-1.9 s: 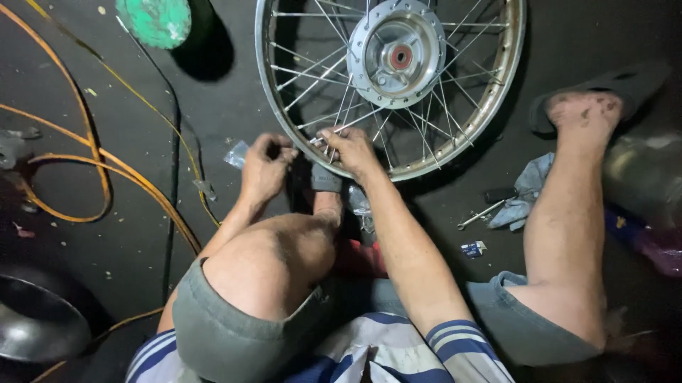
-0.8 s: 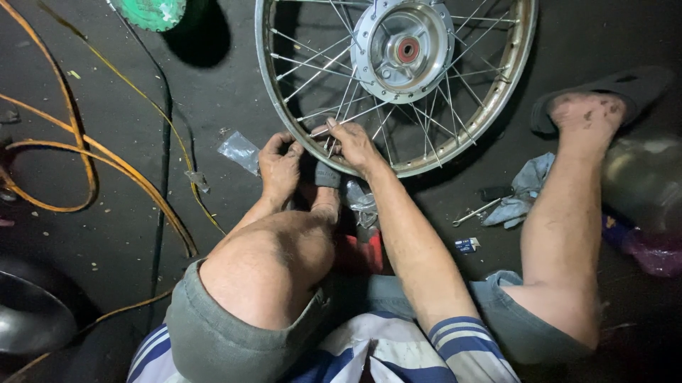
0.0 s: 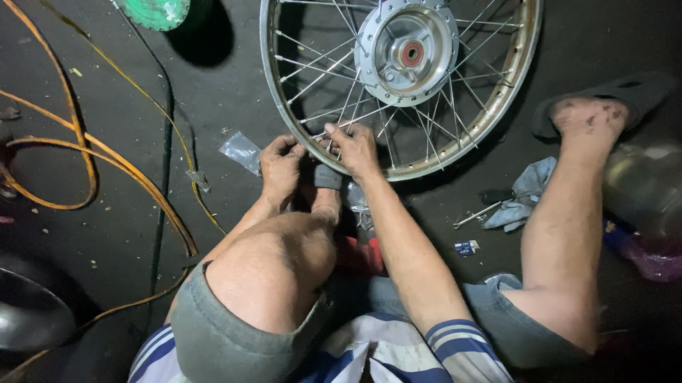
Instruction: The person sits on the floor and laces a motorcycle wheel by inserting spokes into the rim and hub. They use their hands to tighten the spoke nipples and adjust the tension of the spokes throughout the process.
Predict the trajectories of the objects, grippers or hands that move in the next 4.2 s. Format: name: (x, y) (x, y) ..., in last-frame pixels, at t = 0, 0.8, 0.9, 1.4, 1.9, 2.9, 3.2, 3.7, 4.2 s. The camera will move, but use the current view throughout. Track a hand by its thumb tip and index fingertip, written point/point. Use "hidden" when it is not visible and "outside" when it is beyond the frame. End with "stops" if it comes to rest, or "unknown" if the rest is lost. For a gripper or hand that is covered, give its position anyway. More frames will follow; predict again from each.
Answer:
left hand: (311, 142)/(308, 140) (293, 137)/(286, 132) (314, 151)/(304, 141) (315, 133)/(312, 133) (315, 134)/(311, 133) (315, 134)/(310, 131) (316, 131)/(312, 129) (316, 131)/(315, 129) (321, 141)/(309, 149)
right hand: (333, 126)/(334, 135) (336, 117)/(327, 126) (331, 118)/(333, 122) (335, 122)/(337, 127) (335, 122)/(336, 125) (348, 119)/(355, 122) (345, 119)/(352, 122) (343, 116)/(349, 119) (349, 139)/(348, 122)

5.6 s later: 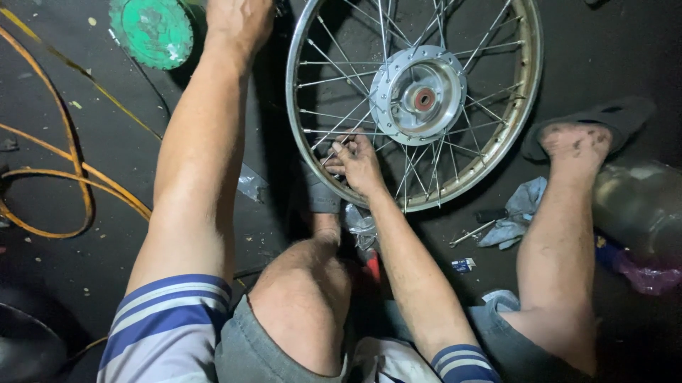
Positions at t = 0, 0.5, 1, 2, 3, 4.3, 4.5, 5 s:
right hand: (335, 141)/(339, 137) (332, 137)/(336, 133) (331, 135)/(334, 132) (320, 158)/(333, 135) (320, 155)/(339, 134) (424, 187)/(424, 181) (429, 184)/(435, 177) (424, 168)/(426, 169)

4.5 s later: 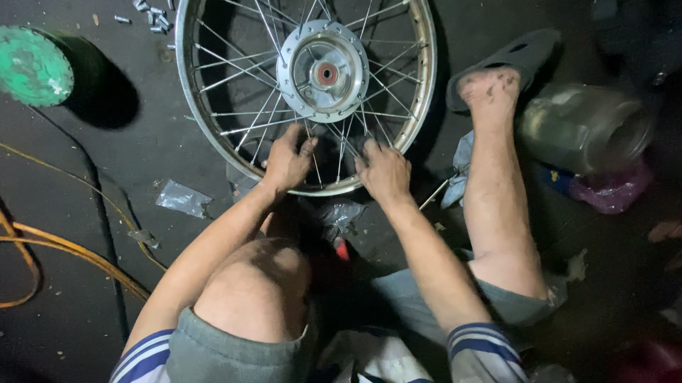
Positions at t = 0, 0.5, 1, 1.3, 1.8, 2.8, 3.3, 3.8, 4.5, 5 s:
spoked motorcycle wheel: (319, 72) (320, 70) (320, 71) (320, 70) (318, 69) (323, 72) (319, 76) (335, 92) stops
left hand: (316, 135)/(310, 133) (315, 137)/(312, 133) (311, 138)/(309, 134) (312, 138)/(308, 136) (312, 136)/(311, 132) (219, 166)/(227, 175) (250, 166)/(246, 178) (143, 53)/(136, 13) (114, 33)/(112, 24) (242, 167)/(238, 164)
right hand: (362, 160)/(367, 152) (348, 145)/(355, 146) (351, 139)/(362, 144) (363, 158)/(374, 142) (406, 84)/(412, 65) (292, 161)/(298, 157) (274, 170)/(286, 165) (263, 154)/(276, 154) (263, 154)/(272, 153) (256, 152)/(268, 151)

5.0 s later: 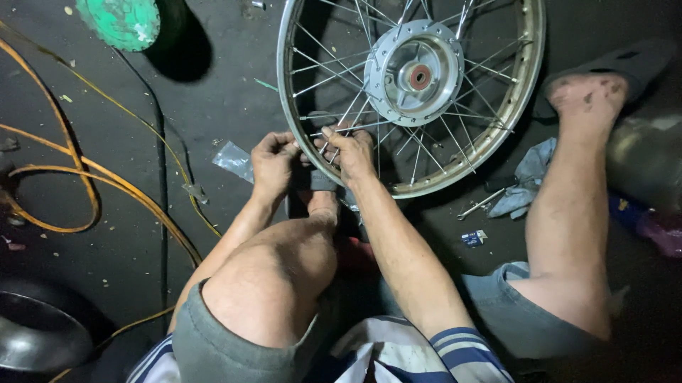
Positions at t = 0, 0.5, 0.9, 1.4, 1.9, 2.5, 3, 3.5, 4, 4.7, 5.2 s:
left hand: (303, 141)/(299, 138) (304, 141)/(300, 136) (304, 144)/(301, 140) (297, 142)/(296, 139) (301, 141)/(298, 143) (303, 144)/(300, 141) (311, 146)/(309, 138) (322, 134)/(322, 123) (323, 130)/(326, 117) (326, 130)/(329, 123) (257, 24)/(260, 7)
right hand: (320, 129)/(332, 129) (319, 130)/(329, 131) (322, 127)/(330, 130) (341, 131)/(345, 133) (323, 127)/(328, 130) (323, 128)/(325, 129) (325, 129)/(328, 128) (334, 137)/(340, 131) (335, 138)/(347, 119) (331, 136)/(338, 120) (328, 141)/(332, 137)

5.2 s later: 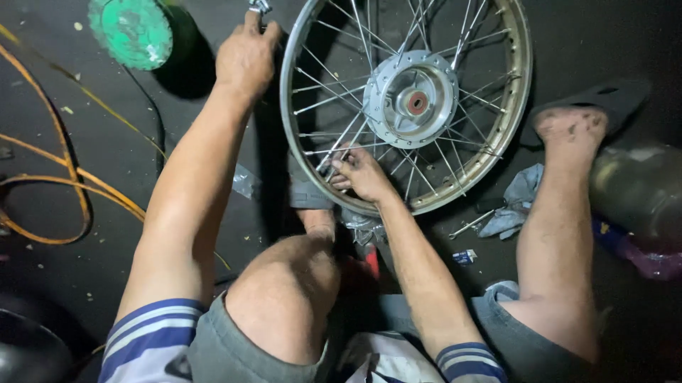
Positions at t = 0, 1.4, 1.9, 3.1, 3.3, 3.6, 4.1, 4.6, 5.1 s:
spoked motorcycle wheel: (409, 99) (394, 90) (394, 88) (400, 90) (393, 88) stops
left hand: (267, 49)/(271, 33) (298, 167)/(296, 166) (302, 168)/(300, 168) (312, 156)/(312, 151) (313, 148)/(314, 149) (314, 155)/(320, 142) (319, 146)/(327, 141) (317, 153)/(321, 143) (326, 147)/(318, 150)
right hand: (330, 161)/(334, 158) (312, 137)/(314, 135) (311, 137)/(313, 134) (334, 166)/(340, 148) (353, 184)/(356, 175) (370, 154)/(383, 144) (368, 165)/(373, 167) stops

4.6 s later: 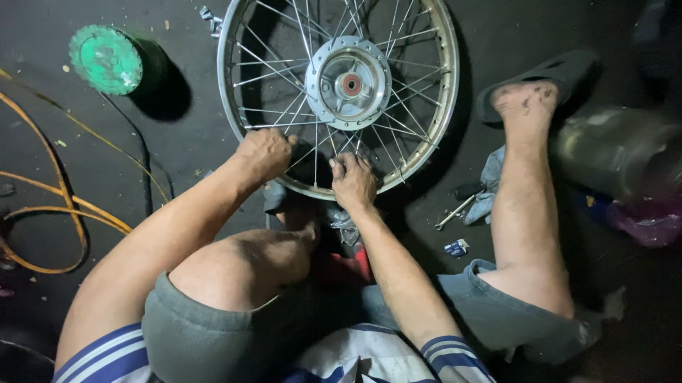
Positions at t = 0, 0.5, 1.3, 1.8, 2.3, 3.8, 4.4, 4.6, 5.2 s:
left hand: (285, 152)/(289, 144) (290, 144)/(286, 150) (330, 148)/(325, 142) (330, 144)/(327, 143) (331, 157)/(328, 152) (329, 154)/(330, 151) (329, 153)/(327, 150) (330, 152)/(325, 149) (324, 155)/(322, 148)
right hand: (332, 163)/(338, 162) (334, 162)/(339, 162) (348, 165)/(348, 157) (371, 150)/(371, 140) (399, 122)/(406, 116) (364, 150)/(371, 139) (368, 131)/(377, 138) (369, 136)/(377, 136) (390, 145)/(390, 131)

